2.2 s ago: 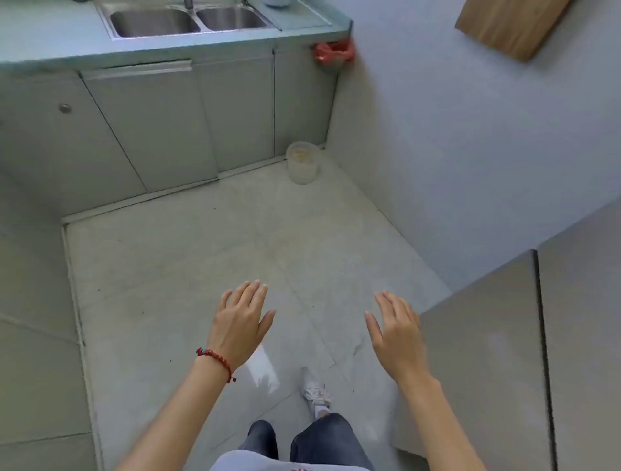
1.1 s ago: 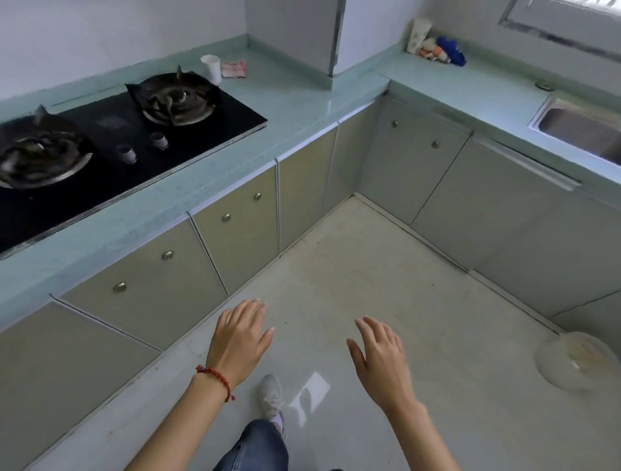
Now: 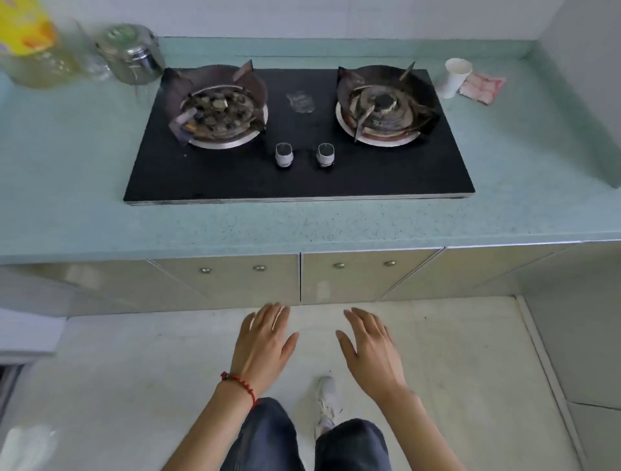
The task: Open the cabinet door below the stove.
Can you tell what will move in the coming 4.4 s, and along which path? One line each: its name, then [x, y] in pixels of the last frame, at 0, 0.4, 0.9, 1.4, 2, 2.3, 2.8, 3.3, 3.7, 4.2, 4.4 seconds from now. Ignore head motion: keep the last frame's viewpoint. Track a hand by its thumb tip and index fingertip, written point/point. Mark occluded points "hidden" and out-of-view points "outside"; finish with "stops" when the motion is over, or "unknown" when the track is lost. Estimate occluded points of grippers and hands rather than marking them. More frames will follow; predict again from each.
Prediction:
left-hinged olive cabinet door: [238, 281] [238, 281] [238, 281] [236, 277] [230, 286] [223, 293] [217, 298] [210, 315] [199, 328] stops
right-hinged olive cabinet door: [359, 275] [359, 275] [359, 275] [368, 273] [383, 277] [389, 285] [391, 294] [395, 301] [399, 312] [408, 316] [407, 317]
left hand: [294, 319]/[285, 322] [304, 289]/[291, 281] [277, 264]/[281, 256] [280, 255]/[282, 245] [276, 287]/[276, 287] [272, 299]/[273, 302] [263, 317]/[262, 322] [235, 358]/[232, 364] [201, 389]/[200, 393] [191, 399]/[192, 401] [191, 404]/[190, 420]
right hand: [338, 323]/[344, 321] [325, 288]/[328, 275] [319, 262]/[320, 252] [316, 258]/[320, 249] [325, 284]/[327, 286] [332, 299]/[334, 305] [349, 328]/[353, 334] [370, 350]/[375, 361] [399, 370]/[407, 385] [434, 388]/[435, 390] [437, 396]/[435, 388]

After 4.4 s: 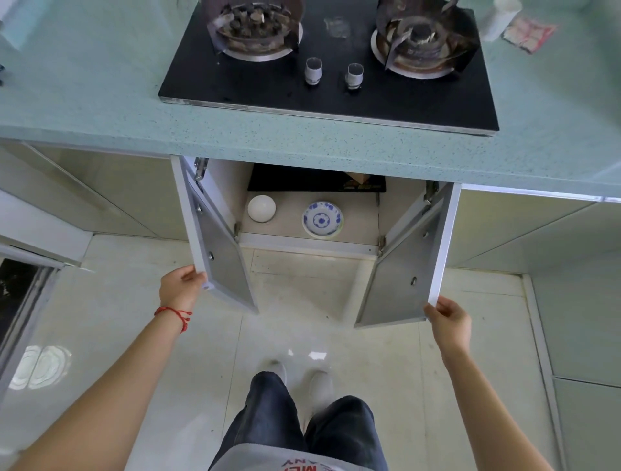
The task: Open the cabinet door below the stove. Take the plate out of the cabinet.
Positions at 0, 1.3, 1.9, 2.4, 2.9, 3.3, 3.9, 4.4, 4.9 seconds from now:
right-hinged olive cabinet door: [409, 264] [425, 275] stops
left hand: [202, 278]/[201, 288] [269, 298]/[262, 276] [301, 270]/[290, 258] [321, 247]/[311, 239] [321, 237]/[313, 228] [320, 237]/[313, 231] [317, 233]/[312, 227] [314, 226]/[308, 216] [312, 223]/[306, 214]
right hand: [426, 306]/[425, 300] [325, 301]/[334, 282] [345, 270]/[351, 255] [354, 245]/[358, 238] [344, 239]/[349, 232] [337, 237]/[342, 231] [332, 229]/[335, 222] [336, 226]/[339, 219] [333, 226]/[337, 217]

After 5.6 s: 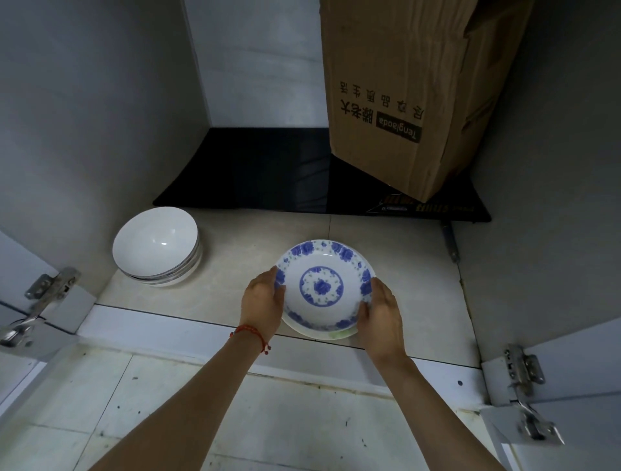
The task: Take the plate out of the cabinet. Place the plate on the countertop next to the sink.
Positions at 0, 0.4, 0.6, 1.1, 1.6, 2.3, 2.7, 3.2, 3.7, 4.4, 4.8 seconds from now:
blue and white floral plate: [322, 286] [323, 285] [323, 285] [322, 286] [323, 281] [305, 277] [342, 290] [394, 373] hidden hidden hidden
left hand: [282, 282]/[282, 271] [279, 283]/[289, 273] [278, 285]/[286, 272] [277, 292]/[283, 272] [264, 292]/[266, 265] [228, 292]/[224, 264] [249, 311]/[259, 262] [178, 455]/[202, 271] unknown
right hand: [355, 293]/[366, 278] [362, 292]/[365, 281] [363, 291]/[362, 281] [366, 292]/[364, 277] [375, 278]/[378, 266] [381, 282]/[389, 251] [450, 305]/[438, 261] outside unknown

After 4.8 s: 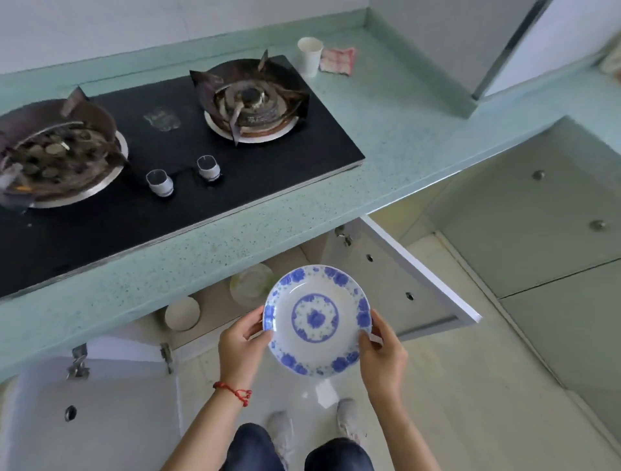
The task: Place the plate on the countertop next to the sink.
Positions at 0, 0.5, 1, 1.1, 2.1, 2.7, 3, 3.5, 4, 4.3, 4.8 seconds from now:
blue and white floral plate: [316, 320] [432, 321] [609, 422] outside outside outside outside outside outside outside outside
left hand: [274, 331]/[277, 307] [374, 317]/[384, 284] [526, 380]/[543, 346] [558, 398]/[574, 362] outside outside outside outside outside outside outside
right hand: [367, 334]/[367, 309] [497, 362]/[503, 330] outside outside outside outside outside outside outside outside outside

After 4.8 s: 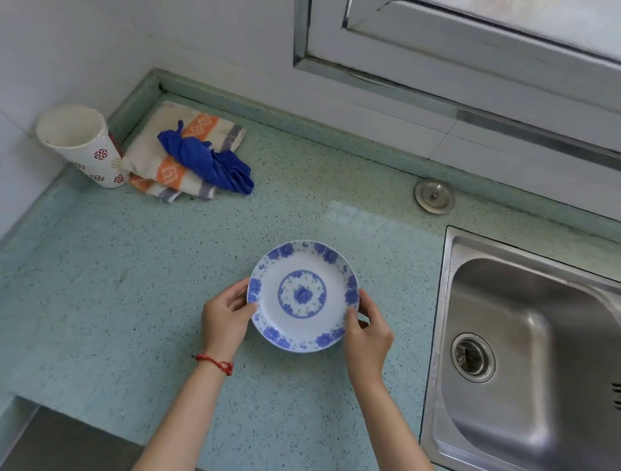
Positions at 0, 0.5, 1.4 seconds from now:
blue and white floral plate: [303, 295] [301, 290] [302, 281]
left hand: [256, 305]/[252, 278] [256, 300]/[252, 273] [258, 289]/[252, 269]
right hand: [351, 304]/[361, 288] [348, 300]/[359, 284] [346, 290]/[357, 271]

